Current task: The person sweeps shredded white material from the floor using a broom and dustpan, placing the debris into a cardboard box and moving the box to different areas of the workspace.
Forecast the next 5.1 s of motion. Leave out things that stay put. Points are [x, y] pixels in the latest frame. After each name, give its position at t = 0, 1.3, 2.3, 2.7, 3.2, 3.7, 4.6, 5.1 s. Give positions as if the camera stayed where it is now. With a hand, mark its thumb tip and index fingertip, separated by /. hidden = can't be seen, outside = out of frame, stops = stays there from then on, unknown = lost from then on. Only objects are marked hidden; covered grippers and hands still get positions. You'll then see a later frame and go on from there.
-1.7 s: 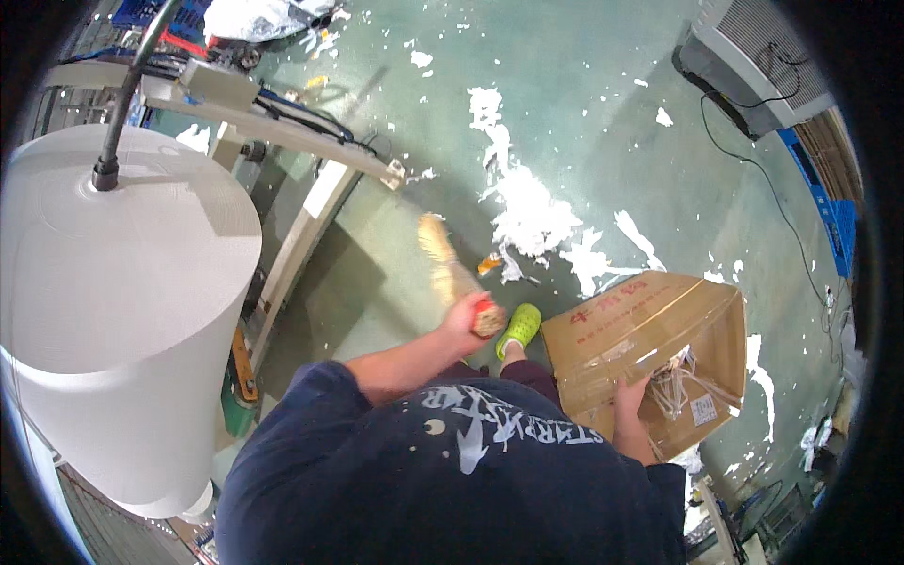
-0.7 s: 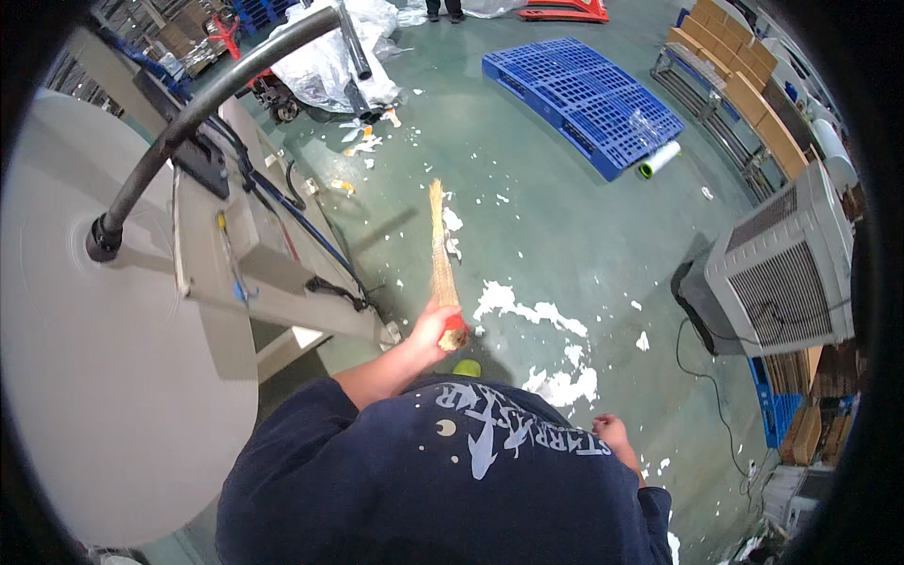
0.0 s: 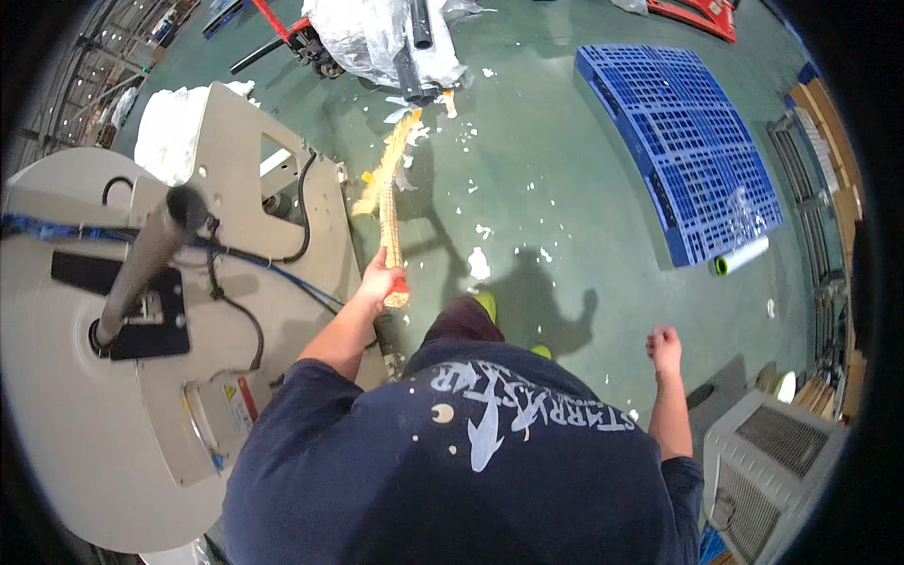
straw broom with red handle end: [388, 205] [422, 102] [384, 175] [401, 179] [441, 202] [456, 200] [484, 205] [386, 151]
left hand: [404, 274]/[388, 246] [434, 145]/[424, 136] [438, 190]/[413, 198] [443, 221]/[422, 229] [511, 139]/[502, 178] [511, 120]/[513, 157] [532, 96]/[537, 126] [454, 95]/[436, 110]
right hand: [656, 331]/[653, 333] [601, 203]/[603, 206] [533, 53]/[534, 55] [450, 49]/[454, 50] [196, 105]/[181, 107] [216, 149]/[194, 151] [218, 149]/[193, 151] [225, 144]/[197, 151]

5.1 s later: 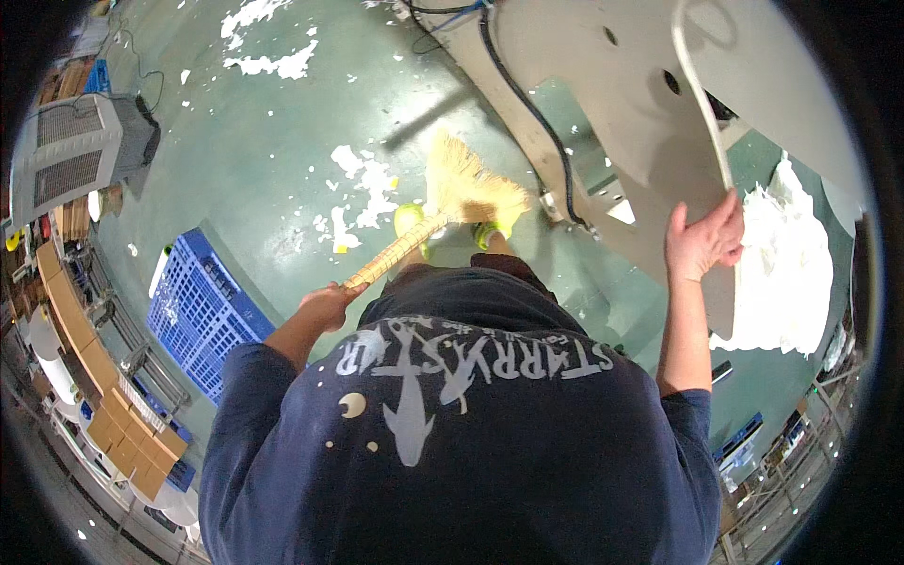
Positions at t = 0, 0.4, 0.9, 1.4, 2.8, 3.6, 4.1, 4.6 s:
straw broom with red handle end: [427, 226] [412, 216] [390, 242] [425, 249] [441, 252] [405, 298] [349, 287] [375, 242]
orange sticker strip: [496, 196] [496, 196] [496, 196] [496, 196] [496, 196] [496, 196] [439, 259] [486, 243]
left hand: [335, 310]/[362, 289] [315, 294]/[339, 274] [313, 339]/[332, 307] [362, 300]/[344, 293] [371, 348]/[379, 307] [443, 373]/[434, 353] [412, 311]/[397, 308] [467, 270]/[459, 276]
right hand: [685, 207]/[733, 190] [682, 227]/[708, 192] [688, 212]/[706, 182] [688, 205]/[706, 176] [717, 269]/[730, 237] [720, 225]/[728, 197] [739, 219]/[744, 189] [739, 235]/[744, 204]

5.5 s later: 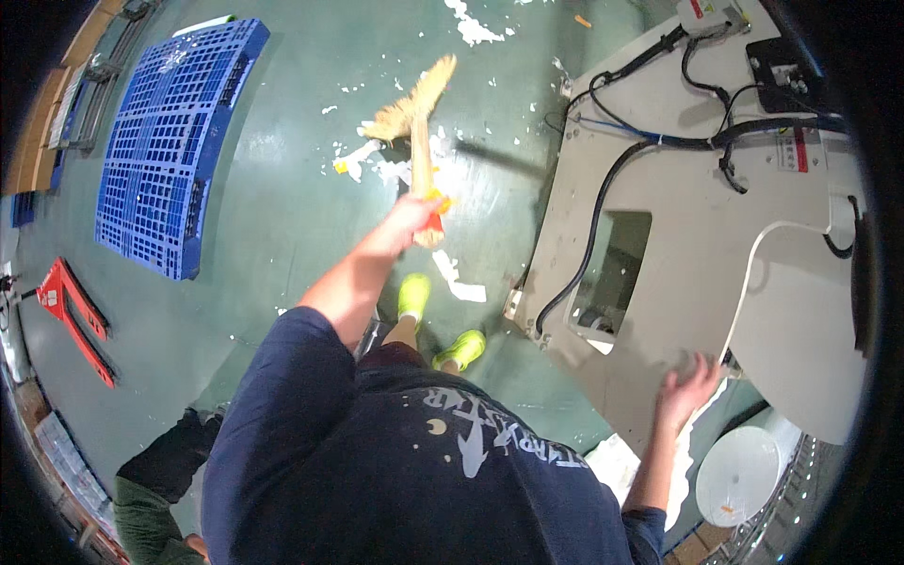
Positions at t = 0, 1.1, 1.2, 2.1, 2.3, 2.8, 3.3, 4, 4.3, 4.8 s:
straw broom with red handle end: [420, 141] [421, 183] [415, 173] [374, 143] [339, 138] [263, 307] [283, 51] [274, 70] outside outside
orange sticker strip: [438, 201] [400, 206] [407, 212] [425, 193] [406, 216] [318, 281] [348, 83] [339, 135] [449, 35] [358, 78]
left hand: [443, 196]/[448, 197] [399, 224]/[408, 206] [402, 233]/[410, 211] [414, 174]/[399, 163] [385, 204]/[365, 190] [288, 263]/[292, 260] [295, 60]/[298, 57] [316, 51]/[322, 51] outside outside
right hand: [684, 372]/[702, 354] [525, 348]/[525, 339] [528, 344]/[529, 335] [574, 203]/[572, 199] [562, 161]/[563, 162] [509, 106]/[509, 105] outside outside [479, 4]/[479, 5] [429, 46]/[430, 46]

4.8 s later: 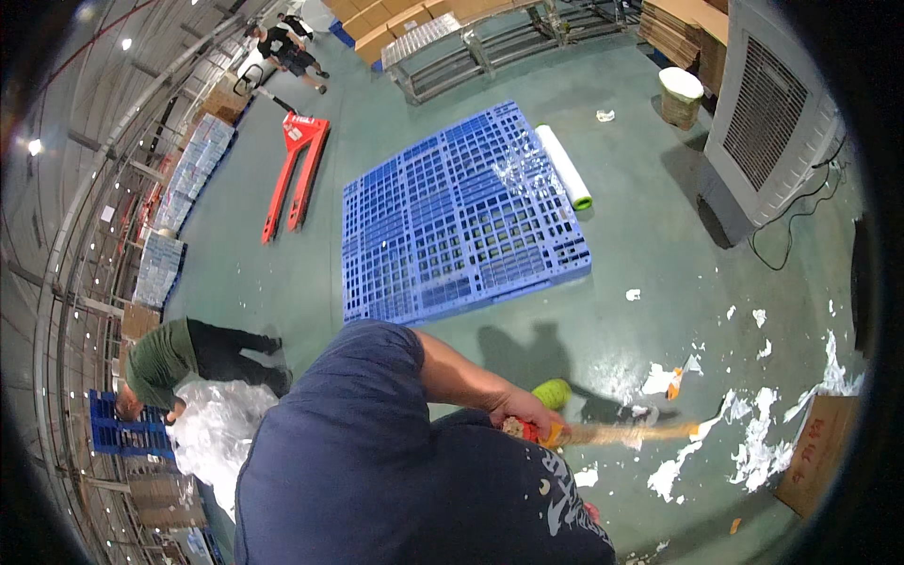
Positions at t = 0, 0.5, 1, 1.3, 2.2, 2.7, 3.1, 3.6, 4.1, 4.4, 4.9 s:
straw broom with red handle end: [593, 434] [578, 448] [726, 427] [631, 538] [703, 531] [782, 458] [739, 559] [809, 464] [816, 402] [752, 457] hidden
orange sticker strip: [552, 435] [585, 435] [694, 433] [620, 510] [725, 500] [773, 438] [740, 548] [808, 441] [783, 448] [730, 528] hidden
left hand: [549, 436]/[572, 432] [586, 434]/[583, 437] [693, 432]/[697, 434] [627, 510]/[621, 511] [727, 491]/[720, 503] [772, 439]/[769, 443] [747, 541]/[741, 545] [811, 437]/[807, 441] [790, 452]/[781, 425] [733, 528]/[725, 522] unknown
right hand: [578, 506]/[579, 506] [561, 524]/[562, 521] [513, 537]/[513, 535] outside [554, 546]/[553, 545] [606, 560]/[604, 558] outside outside unknown

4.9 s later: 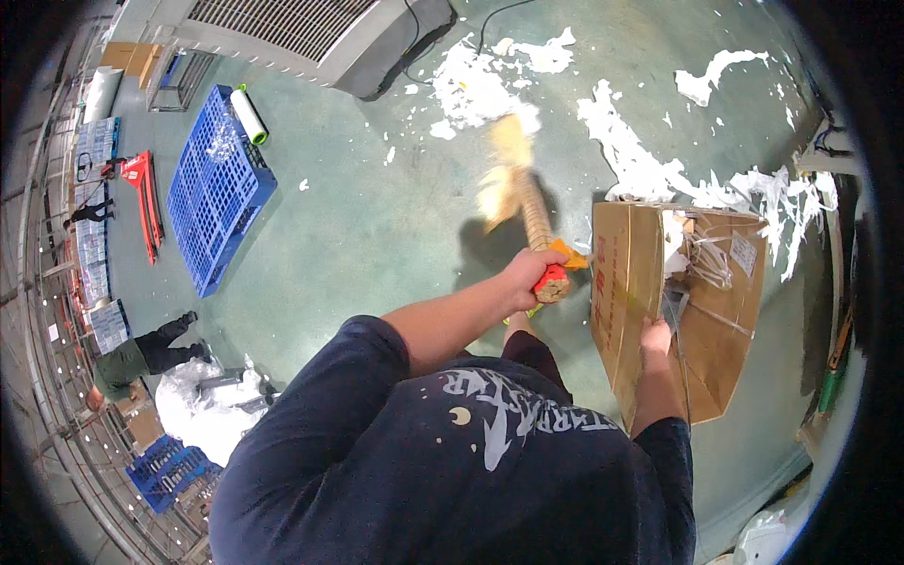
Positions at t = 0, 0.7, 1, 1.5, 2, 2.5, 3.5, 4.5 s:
straw broom with red handle end: [528, 205] [294, 201] [378, 140] [421, 56] [579, 14] [660, 29] [635, 24] [687, 123]
open cardboard box with red print: [675, 304] [672, 286] [659, 279] [671, 279] [691, 273] [670, 290] [585, 307] [519, 315]
orange sticker strip: [568, 254] [316, 220] [418, 170] [399, 119] [548, 38] [650, 45] outside [641, 85]
left hand: [553, 257]/[556, 256] [320, 219]/[324, 215] [421, 173]/[416, 171] [399, 110]/[406, 98] [540, 31]/[546, 41] [644, 34]/[642, 46] outside/[599, 1] [643, 72]/[649, 96]
right hand: [646, 318]/[653, 323] [650, 368]/[652, 374] [608, 305]/[608, 311] [624, 279]/[623, 284] [685, 239]/[688, 253] [655, 254]/[658, 263] [499, 348]/[498, 352] [573, 276]/[560, 297]

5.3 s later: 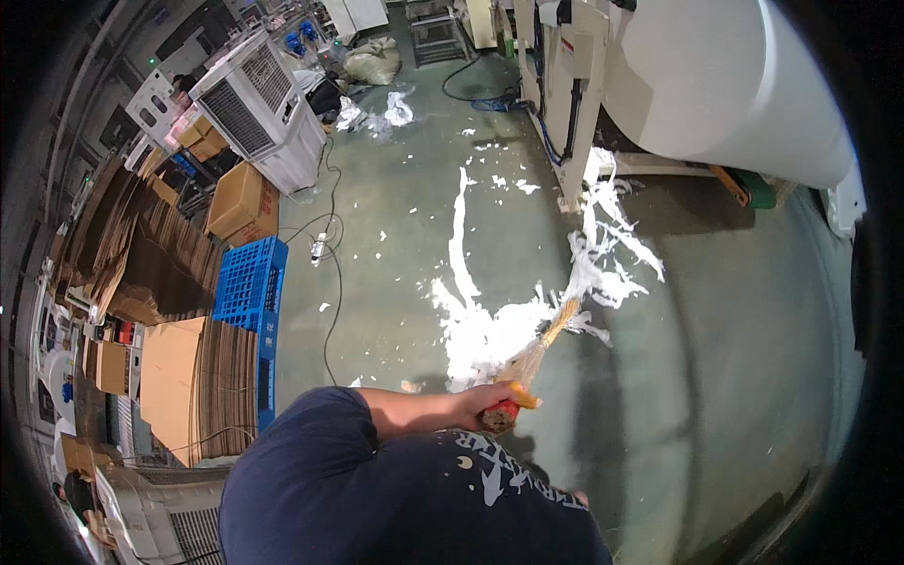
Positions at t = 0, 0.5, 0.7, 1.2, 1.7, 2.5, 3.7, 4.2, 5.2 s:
straw broom with red handle end: [527, 363] [646, 301] [657, 287] [665, 245] [635, 160] [677, 199] [650, 167] [604, 138] [579, 121]
orange sticker strip: [523, 395] [638, 305] [625, 309] [597, 317] [572, 323] [624, 295] [558, 220] [564, 140] hidden
left hand: [528, 392]/[534, 397] [618, 309]/[633, 302] [562, 300]/[568, 305] [578, 242]/[571, 263] [585, 306]/[584, 325] [621, 282]/[623, 300] [567, 227]/[564, 228] [584, 159]/[568, 138] [588, 151]/[588, 150]
right hand: [567, 481]/[564, 494] [658, 323]/[646, 329] [689, 345]/[685, 346] [696, 307]/[697, 297] [639, 191]/[640, 189] [675, 216]/[676, 217] [677, 208]/[673, 198] [602, 144]/[607, 142] [591, 139]/[591, 138]

